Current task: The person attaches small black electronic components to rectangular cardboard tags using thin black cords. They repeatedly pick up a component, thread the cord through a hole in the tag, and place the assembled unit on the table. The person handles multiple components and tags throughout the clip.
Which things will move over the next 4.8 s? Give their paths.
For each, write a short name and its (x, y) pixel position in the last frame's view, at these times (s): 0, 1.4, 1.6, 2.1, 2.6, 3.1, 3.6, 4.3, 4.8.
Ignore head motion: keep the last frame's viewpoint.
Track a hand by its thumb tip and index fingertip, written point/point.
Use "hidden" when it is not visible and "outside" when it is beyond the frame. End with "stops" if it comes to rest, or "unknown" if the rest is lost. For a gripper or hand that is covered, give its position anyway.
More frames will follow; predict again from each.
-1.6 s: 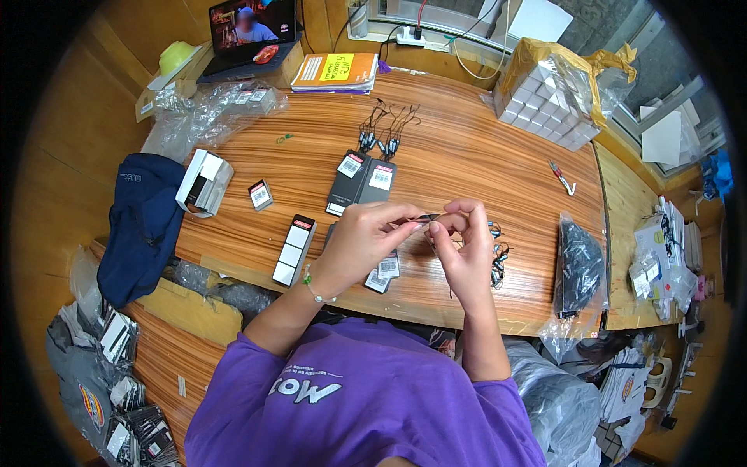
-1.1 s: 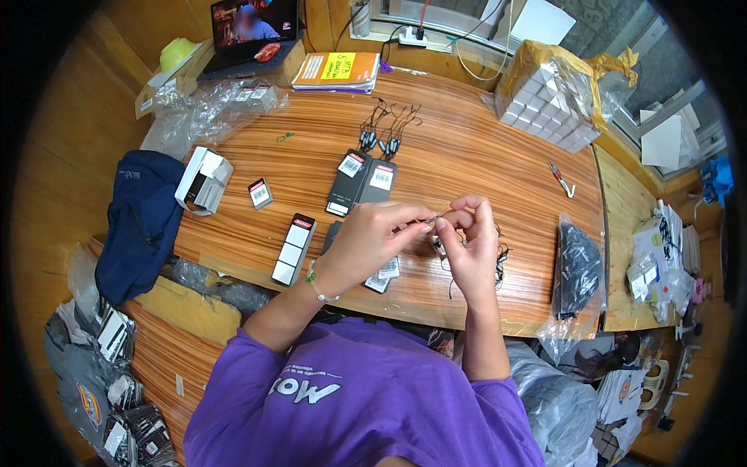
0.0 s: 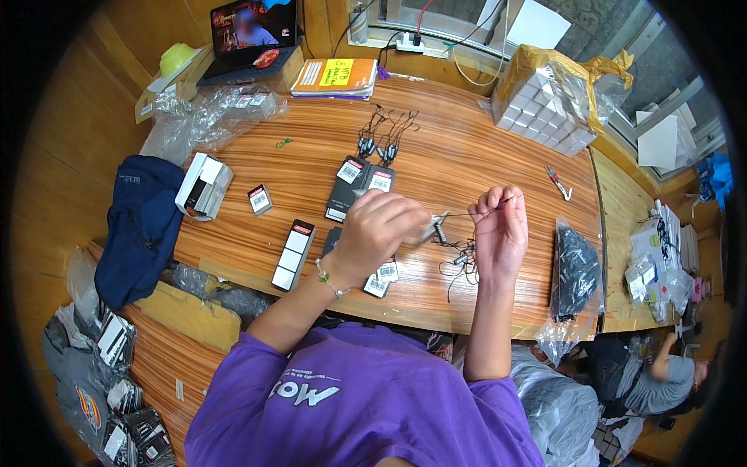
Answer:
black hang tag set with barcode label: (427, 231) (407, 239) (420, 252) (409, 244) (410, 253) (406, 248) (412, 248) (370, 212) (374, 198)
black cord with plastic seal: (440, 231) (422, 217) (424, 218) (425, 222) (422, 227) (424, 236) (426, 229) (424, 161) (393, 150)
left hand: (416, 224)/(424, 221) (413, 211)/(409, 206) (416, 214)/(410, 208) (416, 218)/(408, 217) (414, 220)/(406, 216) (416, 228)/(410, 225) (417, 223)/(411, 219) (379, 189)/(385, 172) (383, 174)/(388, 161)
right hand: (511, 197)/(506, 196) (440, 218)/(446, 211) (439, 218)/(446, 213) (436, 223)/(446, 222) (432, 227)/(444, 221) (424, 235)/(432, 228) (424, 229)/(421, 228) (445, 121)/(435, 139) (435, 66)/(431, 79)

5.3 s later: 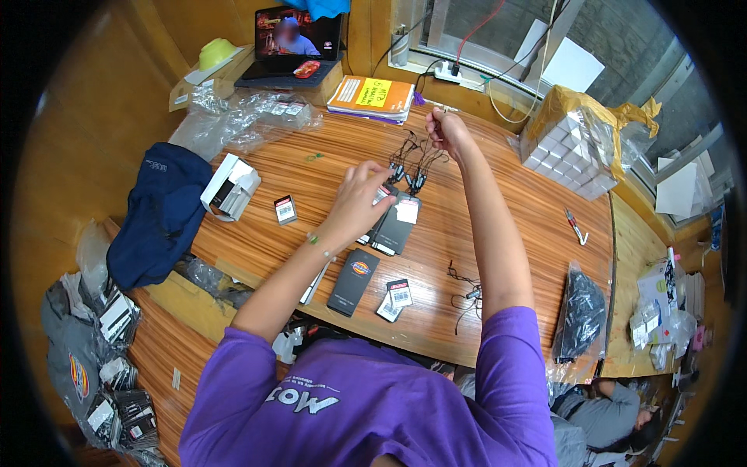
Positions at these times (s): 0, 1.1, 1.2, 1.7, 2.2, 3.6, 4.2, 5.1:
black cardboard logo tag: (353, 283) (353, 283) (353, 283) (355, 271) (371, 281) (441, 310) (436, 298) (444, 264)
small barcode tag: (399, 294) (399, 294) (399, 294) (399, 294) (400, 289) (450, 307) (447, 294) (450, 265)
left hand: (392, 201)/(392, 174) (353, 274)/(363, 246) (350, 274)/(358, 246) (355, 252)/(354, 239) (367, 263)/(365, 251) (446, 296)/(451, 291) (445, 283)/(446, 279) (442, 260)/(441, 251)
right hand: (434, 107)/(429, 119) (459, 331)/(454, 327) (461, 315)/(455, 312) (447, 371)/(450, 363) (405, 293)/(412, 271) (477, 294)/(478, 290) (530, 302)/(534, 288) (457, 270)/(461, 275)

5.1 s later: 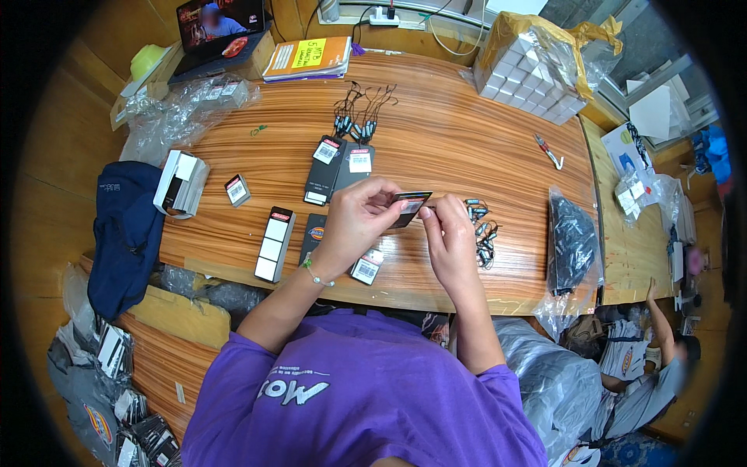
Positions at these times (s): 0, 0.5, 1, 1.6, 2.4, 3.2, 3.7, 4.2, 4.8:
black cardboard logo tag: (407, 208) (408, 206) (409, 208) (418, 201) (408, 214) (416, 208) (401, 199) (371, 243) (405, 233)
black cord with plastic seal: hidden hidden (430, 232) (423, 234) (415, 236) (414, 238) (426, 220) (418, 236) (450, 216)
left hand: (403, 204)/(400, 194) (403, 202)/(403, 191) (407, 208)/(407, 198) (411, 210)/(410, 203) (409, 209)/(407, 200) (411, 216)/(410, 210) (411, 223)/(417, 216) (369, 218)/(370, 180) (275, 221)/(273, 196)
right hand: (423, 212)/(429, 216) (420, 213)/(426, 218) (421, 211)/(428, 218) (422, 209)/(427, 217) (424, 211)/(427, 214) (425, 209)/(435, 215) (427, 213)/(424, 215) (466, 190)/(462, 188) (453, 208)/(457, 193)

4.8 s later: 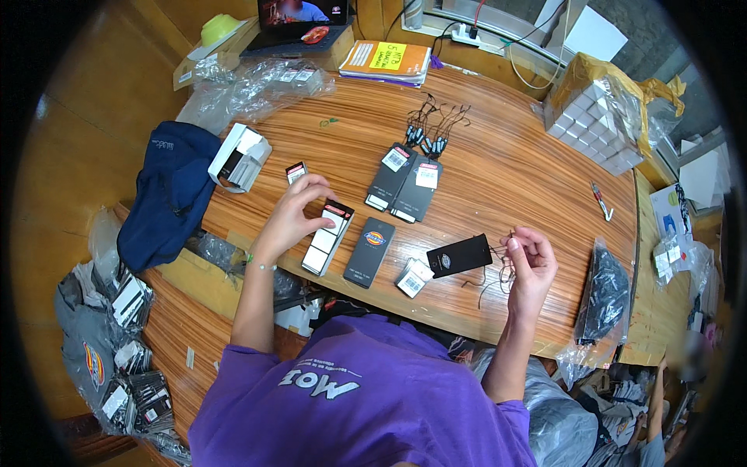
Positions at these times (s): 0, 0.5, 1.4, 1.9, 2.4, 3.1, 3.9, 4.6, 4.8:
black cardboard logo tag: (459, 256) (458, 257) (463, 258) (463, 260) (465, 260) (472, 280) (468, 238) (460, 250) (476, 249)
small barcode tag: hidden hidden hidden hidden hidden (483, 261) (477, 236) (469, 244) (466, 248)
black cord with plastic seal: (504, 249) (504, 251) (504, 250) (505, 254) (502, 247) (502, 249) (469, 230) (481, 229) (482, 232)
long black tag with white panels: (327, 236) (483, 229) (490, 227) (494, 226) (495, 229) (472, 282) (496, 225) hidden hidden
left hand: (332, 216)/(335, 192) (467, 236)/(468, 224) (476, 235)/(478, 224) (481, 232)/(485, 222) (480, 238)/(483, 228) (469, 245)/(477, 239) (481, 242)/(481, 225) (476, 233)/(481, 222) (478, 235)/(482, 224)
right hand: (509, 241)/(515, 228) (485, 238)/(501, 226) (492, 232)/(504, 233) (494, 235)/(500, 238) (493, 233)/(499, 217) (571, 225)/(563, 221) (557, 238)/(564, 217) (494, 239)/(508, 228) (493, 241)/(507, 232)

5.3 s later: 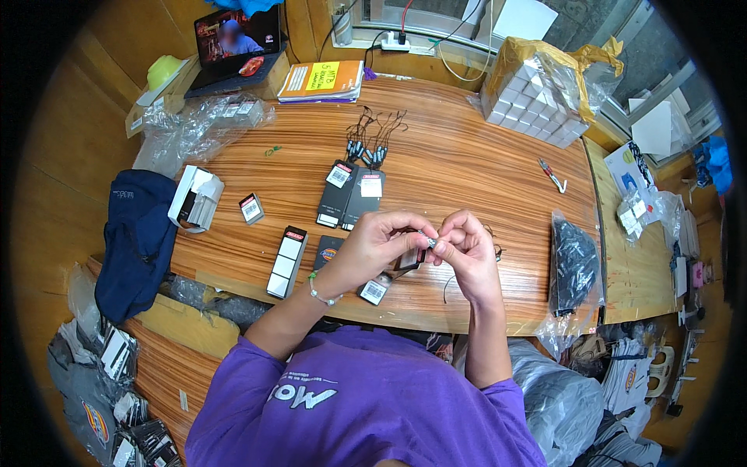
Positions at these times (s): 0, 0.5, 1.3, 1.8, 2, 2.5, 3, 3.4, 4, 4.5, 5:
black cardboard logo tag: (406, 262) (421, 245) (410, 268) (417, 243) (419, 235) (391, 225) (337, 191) stops
small barcode tag: (409, 258) (418, 248) (415, 243) (416, 236) (417, 233) (395, 212) (342, 171) (341, 179) stops
black cord with plastic seal: (431, 243) (446, 210) (461, 203) (461, 205) (470, 203) (445, 190) (356, 148) stops
black cardboard logo tag: (327, 256) (327, 256) (327, 256) (327, 256) (327, 256) (327, 256) (327, 256) (327, 256) (327, 256) (327, 256) (322, 271)
left hand: (424, 241)/(431, 237) (428, 228)/(422, 206) (433, 254)/(432, 225) (426, 253)/(414, 206) (426, 241)/(414, 202) (390, 207)/(396, 185) (341, 171)/(346, 157) (339, 176)/(341, 161) (337, 219)/(335, 187) (327, 271)/(331, 235) (326, 260)/(328, 245)
right hand: (434, 243)/(443, 234) (446, 221)/(438, 227) (454, 208)/(443, 209) (452, 211)/(443, 205) (465, 206)/(455, 202) (476, 175)/(457, 179) (406, 62)/(398, 74) (384, 74)/(377, 84) (383, 96)/(390, 88) (383, 287)/(391, 269) (393, 280)/(400, 279)

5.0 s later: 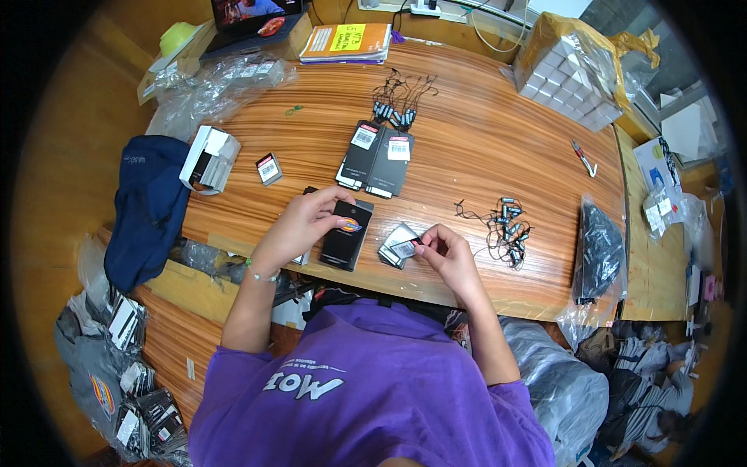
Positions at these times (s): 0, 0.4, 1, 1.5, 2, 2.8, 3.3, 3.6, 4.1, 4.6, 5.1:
black cardboard logo tag: (344, 235) (401, 257) (417, 247) (449, 259) (481, 261) (463, 280) (458, 231) (456, 220) (454, 200) (458, 196) (465, 201)
small barcode tag: (405, 248) (401, 248) (409, 240) (444, 257) (482, 259) (462, 279) (460, 229) (456, 218) (453, 197) (457, 194) (463, 202)
black cord with plastic seal: hidden hidden (515, 256) (524, 246) (496, 235) (493, 253) (485, 216) (487, 206) (481, 232) (476, 225) (454, 231)
left hand: (347, 224)/(350, 208) (392, 246)/(395, 226) (399, 239)/(404, 215) (434, 254)/(439, 247) (476, 255)/(483, 250) (467, 274)/(474, 265) (455, 225)/(460, 215) (447, 213)/(454, 204) (443, 200)/(445, 187) (447, 204)/(446, 195) (455, 218)/(454, 207)
right hand: (416, 250)/(424, 249) (416, 242)/(427, 231) (526, 259)/(527, 255) (530, 250)/(538, 251) (497, 236)/(505, 238) (526, 226)/(530, 219) (563, 208)/(565, 188) (569, 199)/(571, 189) (468, 212)/(474, 214) (462, 208)/(468, 207) (464, 204)/(463, 206)

